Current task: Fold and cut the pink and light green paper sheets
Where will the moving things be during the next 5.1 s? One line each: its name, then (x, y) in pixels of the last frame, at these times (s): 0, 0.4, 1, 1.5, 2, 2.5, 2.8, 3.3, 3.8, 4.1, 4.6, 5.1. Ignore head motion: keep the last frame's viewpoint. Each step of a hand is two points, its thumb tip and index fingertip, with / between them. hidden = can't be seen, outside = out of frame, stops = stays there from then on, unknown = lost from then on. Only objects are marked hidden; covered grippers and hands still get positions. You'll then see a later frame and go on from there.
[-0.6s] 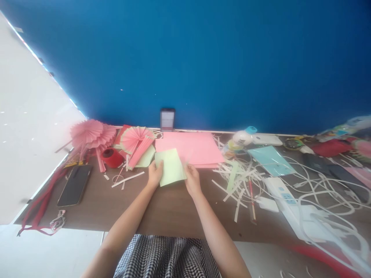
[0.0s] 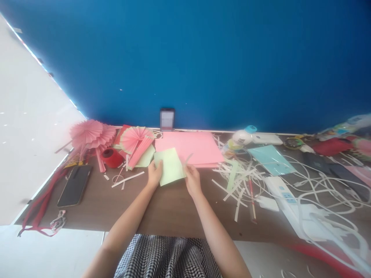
light green paper strip: (188, 161) (186, 166) (189, 173) (187, 170) (189, 174) (187, 170) (186, 170) (187, 177) (187, 178) (189, 177) (184, 179) (185, 177)

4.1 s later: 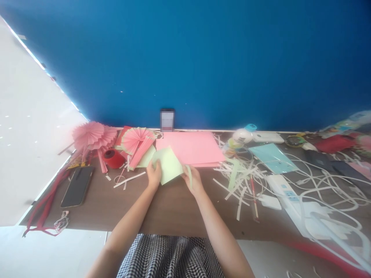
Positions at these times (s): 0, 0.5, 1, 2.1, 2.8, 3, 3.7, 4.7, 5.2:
light green paper sheet: (168, 165) (167, 164) (168, 164) (176, 179) (173, 184) (174, 188) stops
left hand: (159, 160)/(159, 158) (158, 159)/(159, 158) (158, 159)/(159, 160) (171, 169)/(172, 172) (171, 167)/(171, 167) (171, 169)/(172, 160) (175, 171)/(178, 173) stops
right hand: (185, 167)/(183, 166) (184, 168)/(183, 167) (184, 168)/(183, 167) (191, 165)/(190, 165) (187, 167)/(186, 167) (184, 168)/(183, 169) (180, 171)/(179, 171) stops

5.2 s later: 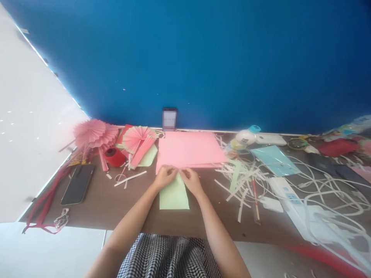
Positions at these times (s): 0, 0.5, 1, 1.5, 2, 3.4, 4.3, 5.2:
light green paper sheet: (174, 191) (175, 181) (179, 184) (179, 184) (179, 186) (179, 187) (179, 185) (178, 183)
left hand: (177, 170)/(180, 172) (171, 162)/(168, 156) (171, 164)/(170, 169) (170, 164)/(170, 168) (173, 165)/(172, 173) (174, 166)/(172, 172) (173, 165)/(172, 171) (170, 163)/(170, 168)
right hand: (181, 171)/(180, 171) (191, 166)/(190, 166) (190, 166)/(189, 166) (189, 166)/(188, 165) (187, 167)/(186, 168) stops

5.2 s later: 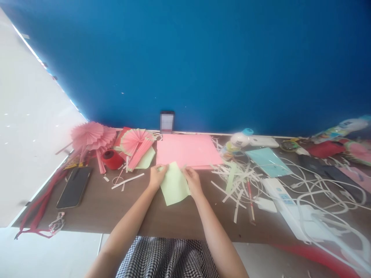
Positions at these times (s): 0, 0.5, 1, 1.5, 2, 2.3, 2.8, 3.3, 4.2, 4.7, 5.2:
light green paper sheet: (175, 185) (174, 179) (172, 179) (172, 180) (174, 182) (174, 180) (173, 179) (172, 182) (172, 180) (174, 182) (172, 177)

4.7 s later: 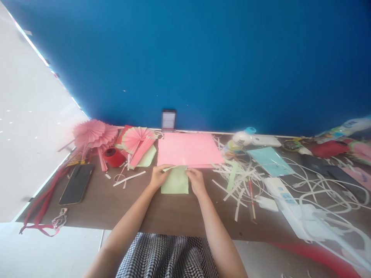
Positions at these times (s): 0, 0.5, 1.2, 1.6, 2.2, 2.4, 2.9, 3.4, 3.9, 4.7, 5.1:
light green paper sheet: (175, 180) (173, 175) (173, 175) (173, 175) (173, 173) (173, 172) (173, 171) (173, 170) (173, 171) (173, 171) (174, 174)
left hand: (170, 168)/(173, 167) (169, 164)/(169, 166) (168, 164)/(168, 164) (167, 164)/(167, 164) (167, 162)/(166, 163) (169, 164)/(168, 161) (169, 164)/(167, 162) (170, 165)/(169, 162) (170, 166)/(169, 164) (169, 165)/(169, 164) (171, 167)/(172, 166)
right hand: (185, 171)/(185, 174) (184, 170)/(183, 169) (183, 169)/(183, 169) (185, 168)/(184, 168) (183, 169)/(183, 168) (185, 167)/(184, 167) (185, 168)/(183, 168) (185, 168)/(184, 166) (184, 171)/(183, 172) (183, 173)/(183, 175) (185, 172)/(184, 174)

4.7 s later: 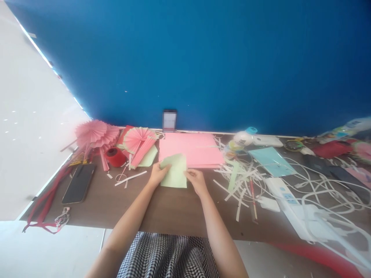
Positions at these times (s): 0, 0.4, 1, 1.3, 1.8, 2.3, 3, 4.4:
light green paper sheet: (174, 171) (175, 174) (176, 169) (173, 168) (171, 167) (171, 166) (171, 166) (143, 152)
light green paper strip: hidden hidden hidden (185, 175) (183, 178) (184, 177) (187, 175) (188, 168)
left hand: (170, 165)/(170, 164) (172, 167)/(173, 166) (172, 166)/(171, 163) (170, 165)/(170, 164) (168, 163)/(168, 165) (168, 163)/(168, 164) (167, 163)/(166, 163) (170, 165)/(162, 149)

